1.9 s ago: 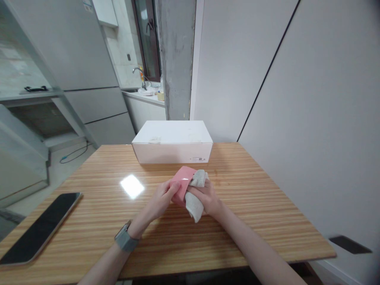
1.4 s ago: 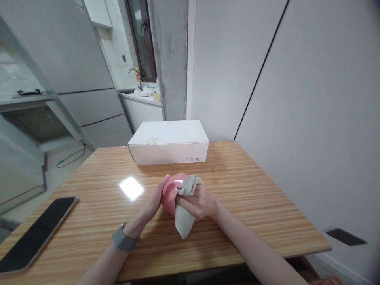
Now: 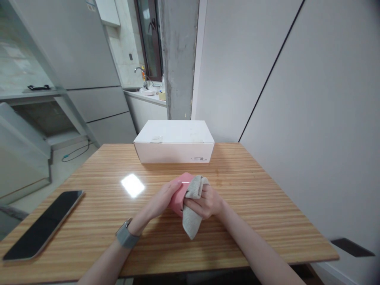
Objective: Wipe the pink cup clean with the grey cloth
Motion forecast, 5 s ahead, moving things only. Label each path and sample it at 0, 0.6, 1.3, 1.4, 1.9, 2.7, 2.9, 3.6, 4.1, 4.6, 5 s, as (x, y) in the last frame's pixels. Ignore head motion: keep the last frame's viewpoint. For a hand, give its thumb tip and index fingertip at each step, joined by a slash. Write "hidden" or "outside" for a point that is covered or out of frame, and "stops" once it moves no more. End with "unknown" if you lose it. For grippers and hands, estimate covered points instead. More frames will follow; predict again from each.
pink faceted cup: (181, 194) (180, 191) (187, 185) (189, 183) (180, 195) (186, 187) (181, 194) (189, 185) (178, 197) (188, 183) (178, 195)
grey cloth: (194, 206) (192, 204) (200, 198) (202, 194) (191, 208) (199, 198) (192, 210) (201, 194) (190, 208) (201, 196) (191, 210)
right hand: (186, 204)/(185, 203) (186, 203)/(181, 198) (190, 204)/(186, 192) (190, 202)/(188, 190) (184, 208)/(181, 204) (192, 205)/(186, 193) (187, 206)/(182, 203) (192, 205)/(188, 188) (184, 210)/(180, 205) (194, 206)/(189, 189) (186, 207)/(181, 204)

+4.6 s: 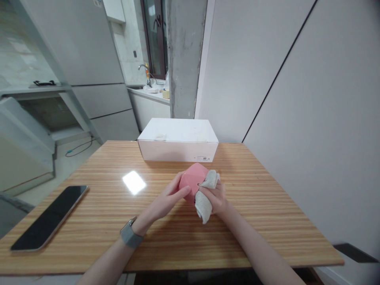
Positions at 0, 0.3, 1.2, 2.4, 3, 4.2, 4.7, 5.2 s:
pink faceted cup: (193, 182) (182, 194) (189, 182) (187, 186) (196, 189) (197, 178) (189, 189) (186, 182)
grey cloth: (205, 196) (195, 209) (202, 189) (200, 171) (204, 168) (212, 164) (201, 171) (199, 173)
left hand: (191, 186)/(194, 174) (182, 175)/(187, 181) (192, 182)/(194, 179) (177, 169)/(189, 175) (182, 174)/(197, 182) (175, 168)/(193, 179) (180, 171)/(191, 179) (176, 170)/(185, 169)
right hand: (198, 205)/(194, 189) (190, 206)/(185, 203) (194, 202)/(190, 182) (198, 168)/(192, 167) (204, 167)/(199, 166) (211, 163)/(205, 162) (201, 170)/(197, 171) (196, 175)/(191, 174)

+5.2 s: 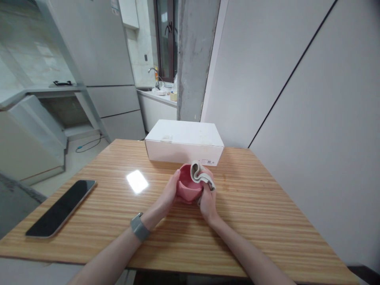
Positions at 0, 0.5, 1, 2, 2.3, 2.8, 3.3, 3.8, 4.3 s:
pink faceted cup: (189, 184) (195, 196) (187, 183) (194, 185) (194, 178) (196, 189) (193, 178) (202, 190) (193, 175)
grey cloth: (202, 177) (205, 175) (201, 175) (207, 173) (209, 173) (206, 170) (205, 171) (209, 170) (213, 166)
left hand: (181, 171)/(189, 172) (184, 174)/(196, 184) (179, 170)/(187, 172) (183, 173)/(191, 172) (185, 174)/(192, 175) (185, 175)/(192, 182) (184, 175)/(189, 174) (184, 174)/(194, 185) (183, 175)/(187, 174)
right hand: (200, 178)/(194, 176) (206, 173)/(202, 175) (200, 174)/(195, 175) (207, 171)/(201, 171) (210, 170)/(203, 168) (208, 168)/(202, 171) (206, 171)/(201, 170) (212, 166)/(207, 169) (212, 165)/(201, 164)

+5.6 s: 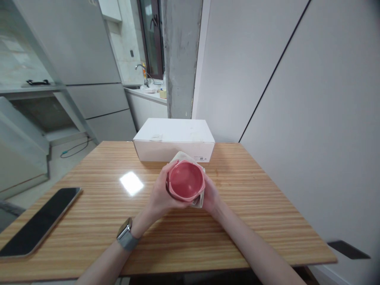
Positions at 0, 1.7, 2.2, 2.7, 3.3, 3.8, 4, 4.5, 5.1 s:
pink faceted cup: (186, 181) (186, 188) (189, 190) (182, 178) (183, 179) (219, 178) (232, 178) (241, 176) (238, 174)
grey cloth: (196, 190) (200, 171) (201, 174) (193, 200) (233, 214) (256, 227) (262, 224) stops
left hand: (193, 202)/(176, 160) (190, 201)/(180, 169) (193, 208)/(185, 171) (191, 194)/(172, 162) (189, 190)/(176, 165) unknown
right hand: (195, 167)/(185, 167) (199, 165)/(191, 165) (196, 166)/(188, 168) (189, 170)/(178, 170) (233, 192)/(220, 196) (261, 217)/(260, 195) (266, 211)/(264, 194) (270, 205)/(272, 192) (215, 217)/(211, 219)

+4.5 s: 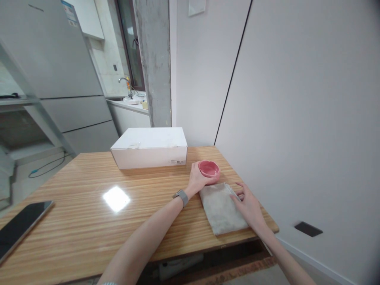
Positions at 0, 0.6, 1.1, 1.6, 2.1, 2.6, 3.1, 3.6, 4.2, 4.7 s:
left hand: (217, 179)/(205, 163) (175, 203)/(179, 200) (158, 217)/(159, 225) (157, 220)/(157, 229) (157, 221)/(157, 229) (157, 220)/(157, 228) (157, 220)/(157, 229) (157, 221)/(157, 229) (157, 221)/(157, 229) (203, 197)/(201, 174)
right hand: (233, 194)/(235, 183) (183, 208)/(180, 211) (166, 218)/(164, 227) (165, 218)/(164, 228) (165, 218)/(164, 228) (165, 218)/(164, 228) (166, 219)/(165, 228) (166, 218)/(164, 228) (166, 218)/(164, 228) (168, 221)/(164, 224)

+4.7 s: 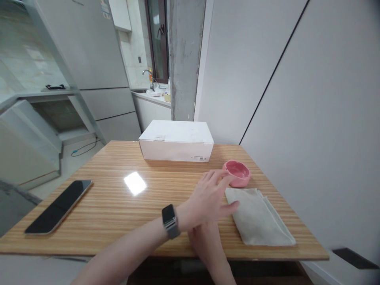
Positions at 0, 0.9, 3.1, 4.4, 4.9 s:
pink faceted cup: (236, 173) (200, 171) (141, 167) stops
grey cloth: (258, 217) (258, 217) (129, 213) (116, 210) (116, 210)
left hand: (238, 204)/(237, 179) (207, 179)/(197, 155) (125, 204)/(125, 193) (177, 214)/(176, 219) (176, 214)/(175, 220)
right hand: (192, 219)/(188, 221) (191, 213)/(191, 224) (199, 236)/(194, 224) (188, 213)/(188, 224) (188, 215)/(189, 224)

